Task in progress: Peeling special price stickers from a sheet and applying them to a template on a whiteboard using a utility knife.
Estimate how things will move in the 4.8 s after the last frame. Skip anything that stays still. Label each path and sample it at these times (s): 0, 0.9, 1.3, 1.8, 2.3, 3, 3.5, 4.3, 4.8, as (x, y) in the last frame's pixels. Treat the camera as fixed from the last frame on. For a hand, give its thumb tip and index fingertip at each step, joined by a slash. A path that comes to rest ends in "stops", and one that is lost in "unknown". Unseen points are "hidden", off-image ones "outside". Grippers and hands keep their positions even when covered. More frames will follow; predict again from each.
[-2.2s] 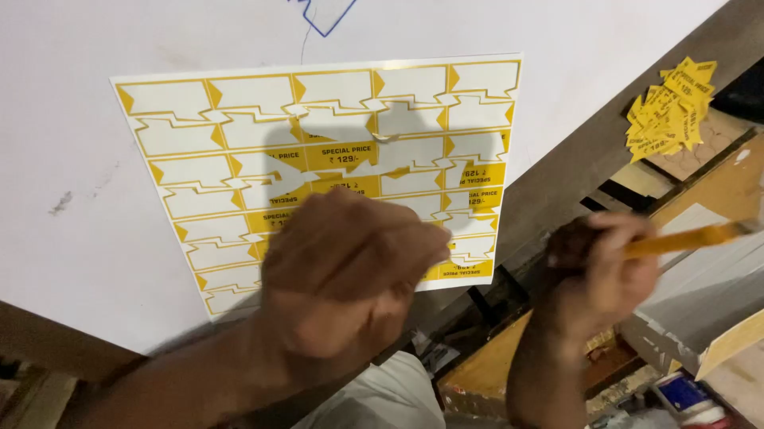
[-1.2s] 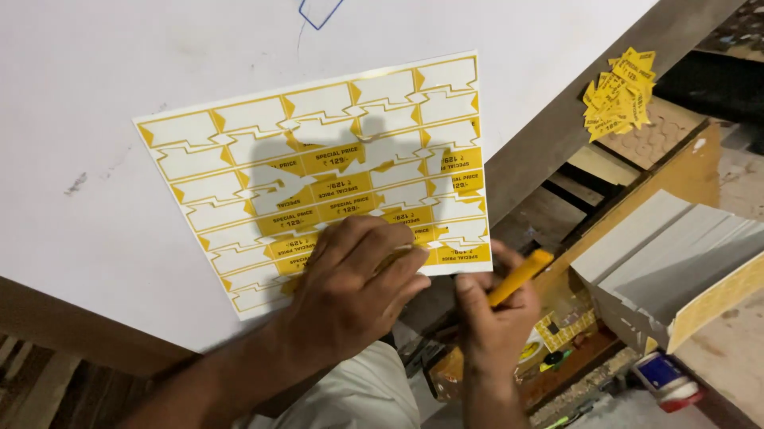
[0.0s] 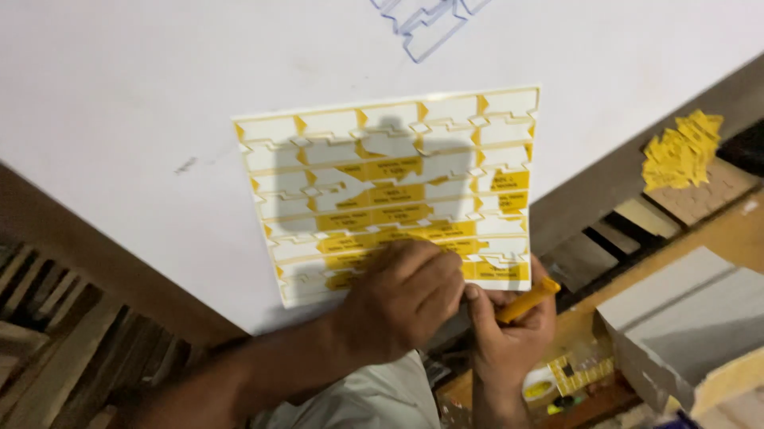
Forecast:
yellow and white sticker sheet: (394, 197) (419, 198) (416, 198) (409, 193) (404, 199) (396, 201) (400, 195) (392, 202) (400, 201)
yellow utility knife: (528, 302) (535, 286) (532, 284) (525, 286) (530, 286) (564, 276) (566, 286) (456, 333) (474, 335)
left hand: (456, 295)/(458, 275) (456, 297)/(453, 279) (443, 302)/(451, 277) (447, 290)/(449, 270) (461, 299)/(456, 269) (458, 287)/(458, 276) (457, 281)/(455, 270) (447, 288)/(451, 254) (444, 286)/(451, 248)
right hand: (474, 285)/(521, 256) (478, 287)/(495, 262) (481, 283)/(498, 263) (473, 281)/(493, 259) (480, 283)/(499, 264) (499, 270)/(571, 238) (500, 273)/(563, 243) (450, 310)/(460, 270) (464, 281)/(474, 267)

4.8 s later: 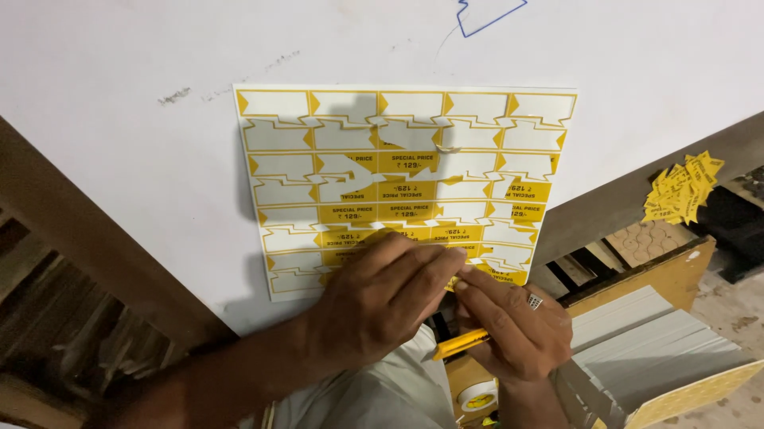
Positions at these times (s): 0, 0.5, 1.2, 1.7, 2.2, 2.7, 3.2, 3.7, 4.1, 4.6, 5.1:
yellow and white sticker sheet: (406, 197) (397, 194) (383, 215) (401, 214) (380, 211) (385, 216) (375, 212) (380, 219) stops
yellow utility knife: (462, 343) (692, 205) (526, 307) (531, 320) (517, 324) (521, 327) (518, 325) (527, 324) (535, 323) (481, 319) (482, 316)
left hand: (440, 291)/(458, 253) (438, 282)/(451, 267) (444, 294)/(460, 264) (455, 304)/(474, 278) (446, 311)/(450, 294) (456, 318)/(467, 291) (457, 302)/(457, 286) (459, 297)/(456, 290) (465, 300)/(468, 277) (453, 307)/(480, 255) (450, 302)/(471, 251)
right hand: (458, 288)/(470, 275) (709, 178)/(709, 174) (476, 302)/(478, 278) (468, 301)/(485, 281) (463, 297)/(510, 268) (465, 304)/(506, 273) (467, 305)/(508, 274) (472, 299)/(530, 272) (474, 295)/(535, 286) (491, 309)/(493, 272) (477, 296)/(472, 266)

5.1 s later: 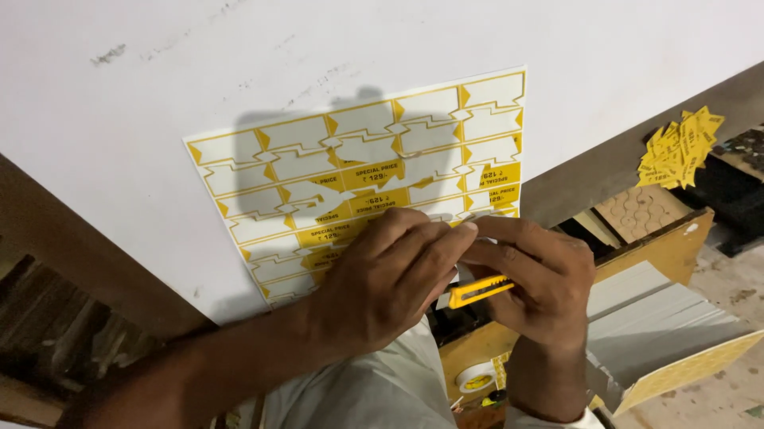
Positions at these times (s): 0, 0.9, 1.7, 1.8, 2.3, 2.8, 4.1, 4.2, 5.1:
yellow utility knife: (480, 291) (519, 256) (515, 268) (507, 276) (509, 274) (518, 295) (524, 248) (518, 248) (464, 256)
left hand: (447, 278)/(467, 224) (443, 281)/(450, 263) (454, 268)/(464, 240) (458, 264)/(470, 229) (440, 260)/(462, 211) (425, 268)/(465, 203) (406, 242)/(410, 233) (397, 228)/(408, 218) (407, 250)/(405, 255)
right hand: (474, 271)/(468, 240) (497, 236)/(498, 212) (480, 240)/(494, 217) (471, 251)/(491, 226) (460, 266)/(516, 218) (466, 253)/(533, 240) (545, 267)/(550, 237) (534, 258)/(536, 231) (511, 283)/(468, 250)

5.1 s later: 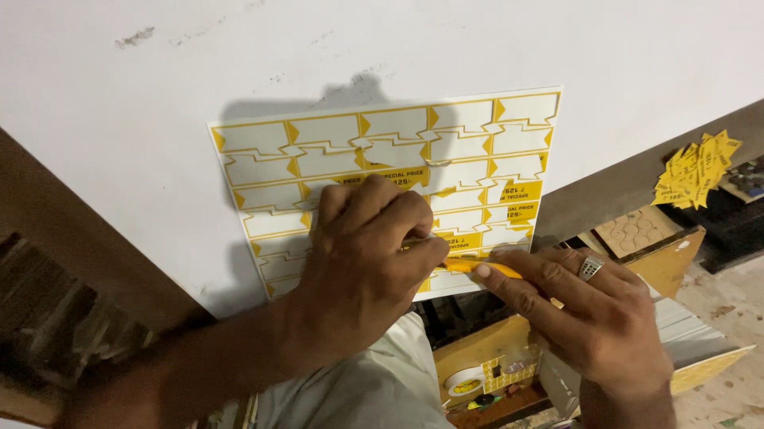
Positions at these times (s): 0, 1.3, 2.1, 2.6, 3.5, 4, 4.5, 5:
yellow and white sticker sheet: (392, 197) (394, 195) (395, 191) (395, 190) (398, 182) (399, 191) (401, 196) (416, 184)
yellow utility knife: (480, 267) (484, 267) (491, 267) (461, 281) (458, 282) (504, 270) (515, 280) (610, 295)
yellow special price sticker: (461, 256) (461, 256) (461, 256) (461, 256) (461, 256) (479, 260) (475, 263) (564, 284)
left hand: (426, 257)/(424, 263) (427, 258)/(423, 260) (426, 256)/(431, 251) (421, 278)/(434, 258) (423, 268)/(420, 259) (420, 277)/(432, 258) (415, 283)/(438, 255) (427, 270)/(453, 238)
right hand: (525, 297)/(486, 261) (513, 305)/(488, 263) (530, 293)/(500, 260) (479, 325)/(478, 294) (463, 332)/(468, 297) (484, 269)/(510, 244) (493, 273)/(503, 264) (569, 283)/(577, 280)

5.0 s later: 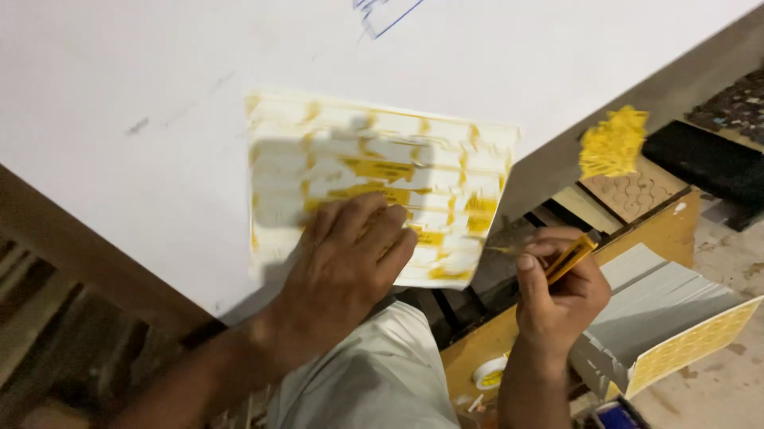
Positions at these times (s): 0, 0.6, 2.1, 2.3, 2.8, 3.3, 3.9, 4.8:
yellow and white sticker sheet: (376, 191) (464, 108) outside stops
yellow utility knife: (568, 260) (577, 217) (512, 159) (499, 174) (485, 182) (364, 206) (409, 204) (404, 207)
yellow special price sticker: (501, 250) (534, 193) (517, 93) (495, 128) (492, 133) (474, 82) (471, 165) (480, 174)
left hand: (391, 261)/(405, 229) (401, 193)/(386, 96) (481, 117)/(490, 76) (483, 144)/(486, 114) (475, 124)/(487, 98) (427, 108)/(447, 70) (462, 161)/(478, 125) (464, 166)/(475, 172)
right hand: (530, 255)/(539, 252) (554, 194)/(562, 199) (525, 140)/(507, 130) (502, 164)/(484, 152) (490, 167)/(466, 150) (393, 213)/(405, 172) (474, 173)/(497, 162) (583, 130)/(598, 133)

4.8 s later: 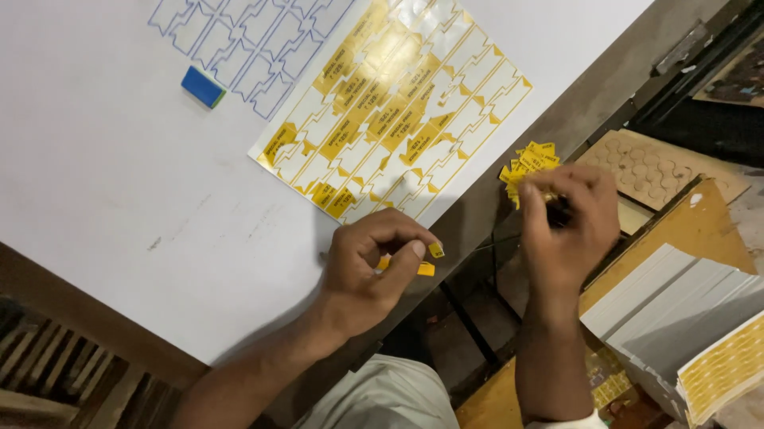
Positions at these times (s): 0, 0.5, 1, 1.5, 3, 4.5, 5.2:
yellow special price sticker: (436, 250) (411, 258) (333, 184) (336, 210) (313, 83) (218, 53) outside
left hand: (421, 248)/(431, 250) (392, 255)/(405, 250) (312, 199)/(331, 185) (322, 219)/(324, 185) (298, 97)/(307, 83) (229, 70)/(200, 42) outside
right hand: (527, 187)/(536, 190) (566, 169)/(569, 167) (412, 195)/(423, 172) (357, 208)/(364, 196) (366, 87)/(362, 103) (317, 80)/(326, 76) outside

